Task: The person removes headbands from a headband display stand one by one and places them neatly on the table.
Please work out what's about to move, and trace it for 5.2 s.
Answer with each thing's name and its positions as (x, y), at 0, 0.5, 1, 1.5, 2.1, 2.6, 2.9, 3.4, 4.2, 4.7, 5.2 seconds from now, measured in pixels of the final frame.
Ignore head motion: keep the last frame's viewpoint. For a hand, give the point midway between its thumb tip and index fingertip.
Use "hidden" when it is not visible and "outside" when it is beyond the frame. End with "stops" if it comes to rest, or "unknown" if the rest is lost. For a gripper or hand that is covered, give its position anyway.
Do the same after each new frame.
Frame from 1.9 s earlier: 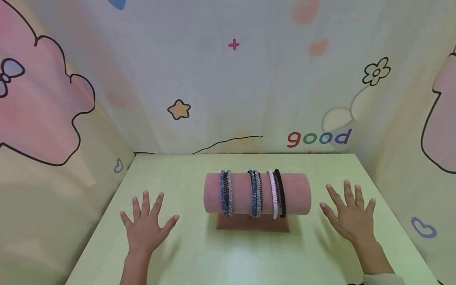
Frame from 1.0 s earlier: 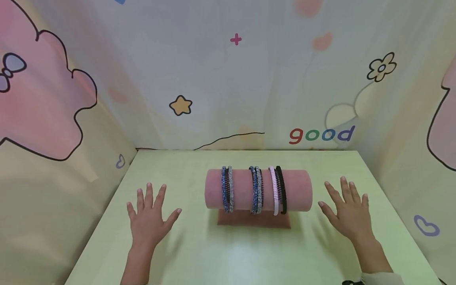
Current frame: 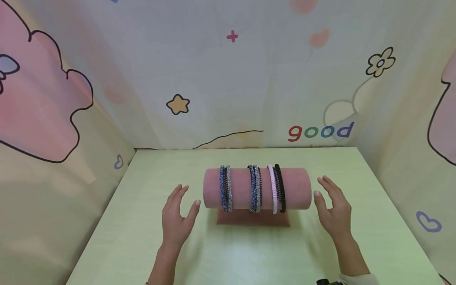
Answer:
dark blue rhinestone headband: (223, 188) (223, 188) (223, 188) (223, 188) (223, 188) (223, 189) (221, 189) (219, 189) (218, 188) (213, 188) (211, 188)
left hand: (198, 191) (206, 184) (214, 179) (220, 175) (228, 173) (230, 179) (230, 182) (227, 181) (225, 182) (221, 181) (219, 181)
right hand: (314, 183) (308, 174) (298, 166) (291, 168) stops

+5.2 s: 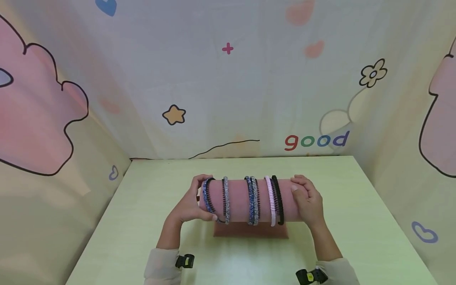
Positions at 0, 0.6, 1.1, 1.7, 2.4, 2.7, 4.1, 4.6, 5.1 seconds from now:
dark blue rhinestone headband: (208, 199) (204, 200) (196, 202) (188, 205) (181, 208) (176, 207) (172, 193) (176, 197) (178, 200)
left hand: (216, 191) (211, 190) (203, 195) (193, 195) (186, 194) (181, 195) (178, 187) (182, 190) (184, 193)

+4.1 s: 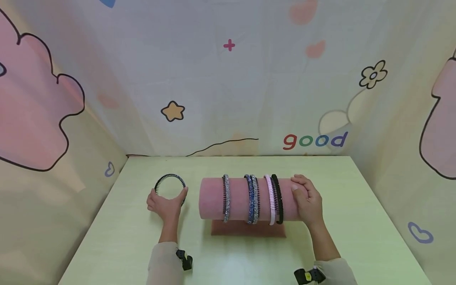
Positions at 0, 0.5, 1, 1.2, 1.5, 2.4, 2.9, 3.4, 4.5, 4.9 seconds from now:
dark blue rhinestone headband: (170, 191) (174, 195) (175, 198) stops
left hand: (176, 185) (179, 188) (181, 191) (183, 191) (182, 191) (181, 186) (194, 188) (199, 184) (224, 185) (230, 184)

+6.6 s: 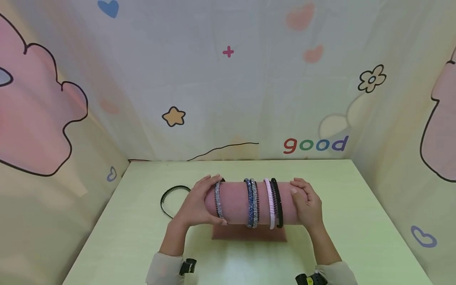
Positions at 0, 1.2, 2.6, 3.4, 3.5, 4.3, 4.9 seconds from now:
silver-blue rhinestone headband: (219, 202) (211, 202) (194, 209) (173, 226) (172, 227) (152, 229) (145, 225)
left hand: (227, 195) (218, 197) (198, 205) (177, 221) (176, 221) (159, 219) (151, 214)

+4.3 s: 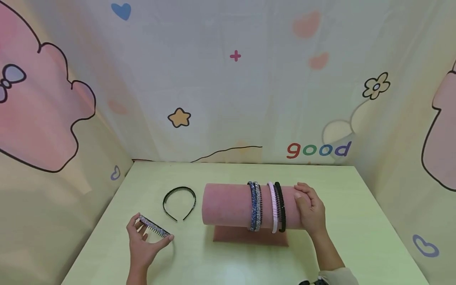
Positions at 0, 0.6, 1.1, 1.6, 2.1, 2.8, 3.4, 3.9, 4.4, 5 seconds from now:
silver-blue rhinestone headband: (155, 228) (148, 223) (139, 217) (140, 209) (141, 207) (147, 211) (150, 212) (148, 208) (148, 201) (153, 200)
left hand: (162, 218) (154, 213) (147, 207) (149, 198) (149, 195) (155, 203) stops

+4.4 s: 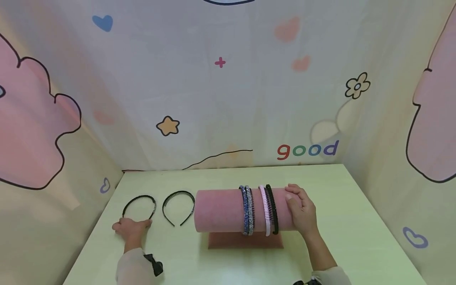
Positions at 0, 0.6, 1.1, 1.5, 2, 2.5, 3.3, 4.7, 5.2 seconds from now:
left hand: (146, 216) (149, 215) (151, 211) (157, 204) (165, 205) (179, 207) (206, 204) (248, 200) (252, 202)

